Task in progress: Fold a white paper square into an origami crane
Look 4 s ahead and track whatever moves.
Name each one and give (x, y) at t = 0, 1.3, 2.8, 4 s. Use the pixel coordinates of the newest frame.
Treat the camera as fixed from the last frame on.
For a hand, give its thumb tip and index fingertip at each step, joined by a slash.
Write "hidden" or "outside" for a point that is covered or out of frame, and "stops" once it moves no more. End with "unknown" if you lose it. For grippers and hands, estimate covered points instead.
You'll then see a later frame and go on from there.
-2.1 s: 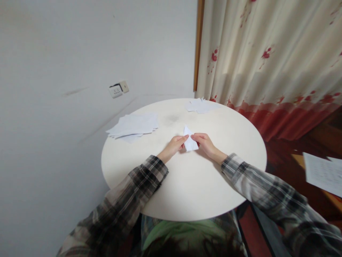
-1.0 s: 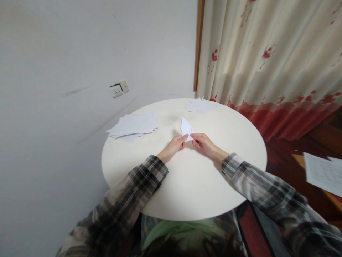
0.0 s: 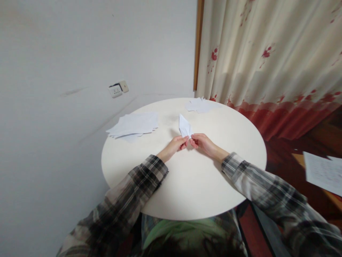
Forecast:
white origami paper crane: (185, 128) (189, 134) (189, 138) (188, 138)
left hand: (189, 136)/(186, 145) (186, 136)/(185, 129) (184, 135)/(187, 134) (184, 135)/(185, 135)
right hand: (191, 136)/(192, 144) (195, 133)/(195, 134) (194, 135)/(194, 135) (193, 136)/(192, 136)

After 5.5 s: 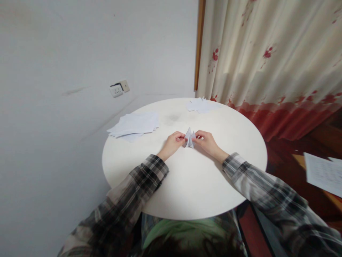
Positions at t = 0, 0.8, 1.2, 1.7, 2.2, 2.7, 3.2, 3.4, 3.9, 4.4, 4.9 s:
left hand: (186, 140)/(187, 139) (187, 140)/(186, 140) (185, 139)/(184, 138) (185, 139)/(183, 139) (183, 141)/(183, 140) (184, 142)/(183, 142) (185, 141)/(179, 140) (184, 142)/(179, 141) (188, 142)/(181, 141) (184, 139)/(184, 134) (184, 140)/(186, 139)

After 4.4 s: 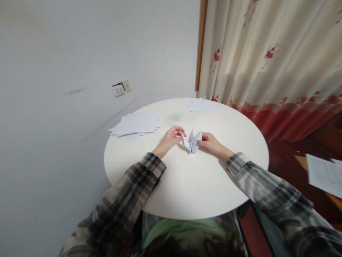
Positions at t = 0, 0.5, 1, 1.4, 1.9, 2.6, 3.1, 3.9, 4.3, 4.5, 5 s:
white origami paper crane: (192, 143) (193, 141) (194, 140) (194, 133) stops
left hand: (185, 138)/(184, 133) (185, 139)/(187, 138) (185, 136)/(187, 136) (185, 136)/(188, 135) (187, 138)/(190, 138) stops
right hand: (196, 142)/(195, 142) (195, 138)/(198, 138) (196, 136)/(199, 131) (194, 140)/(189, 135) (192, 138)/(190, 139) (195, 135)/(193, 137) (196, 135)/(193, 136) (195, 135)/(193, 137) stops

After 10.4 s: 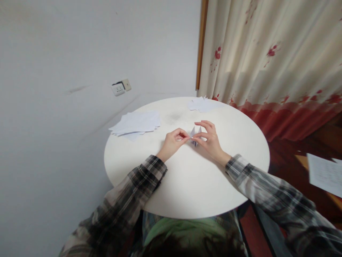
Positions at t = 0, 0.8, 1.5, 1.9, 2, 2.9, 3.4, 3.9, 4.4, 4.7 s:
white origami paper crane: (194, 136) (194, 135) (195, 138) (194, 140) stops
right hand: (193, 139)/(193, 139) (192, 138)/(192, 139) (193, 135)/(193, 138) (195, 135)/(192, 132) (199, 132)/(197, 124) (196, 143)/(196, 143) (196, 145)/(192, 141) (196, 144)/(191, 142) (196, 144)/(191, 143) (196, 142)/(193, 138)

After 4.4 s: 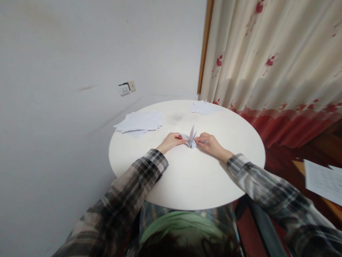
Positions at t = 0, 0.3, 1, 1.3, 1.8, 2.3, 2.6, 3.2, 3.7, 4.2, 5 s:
left hand: (188, 141)/(185, 142) (190, 141)/(187, 140) (197, 143)/(194, 142) (195, 143)/(193, 140) (192, 141)/(188, 140) (189, 138)/(187, 138) (190, 139)/(191, 136) (194, 141)/(196, 138) (189, 134)/(191, 135) (192, 138)/(194, 138) (191, 138)/(193, 140)
right hand: (197, 143)/(192, 142) (196, 141)/(194, 137) (198, 134)/(199, 134) (201, 133)/(198, 131) (201, 136)/(197, 136) (199, 142)/(202, 144) (200, 143)/(207, 142) (200, 143)/(209, 142) (201, 134)/(204, 137) (198, 137)/(196, 138) (198, 138)/(199, 140)

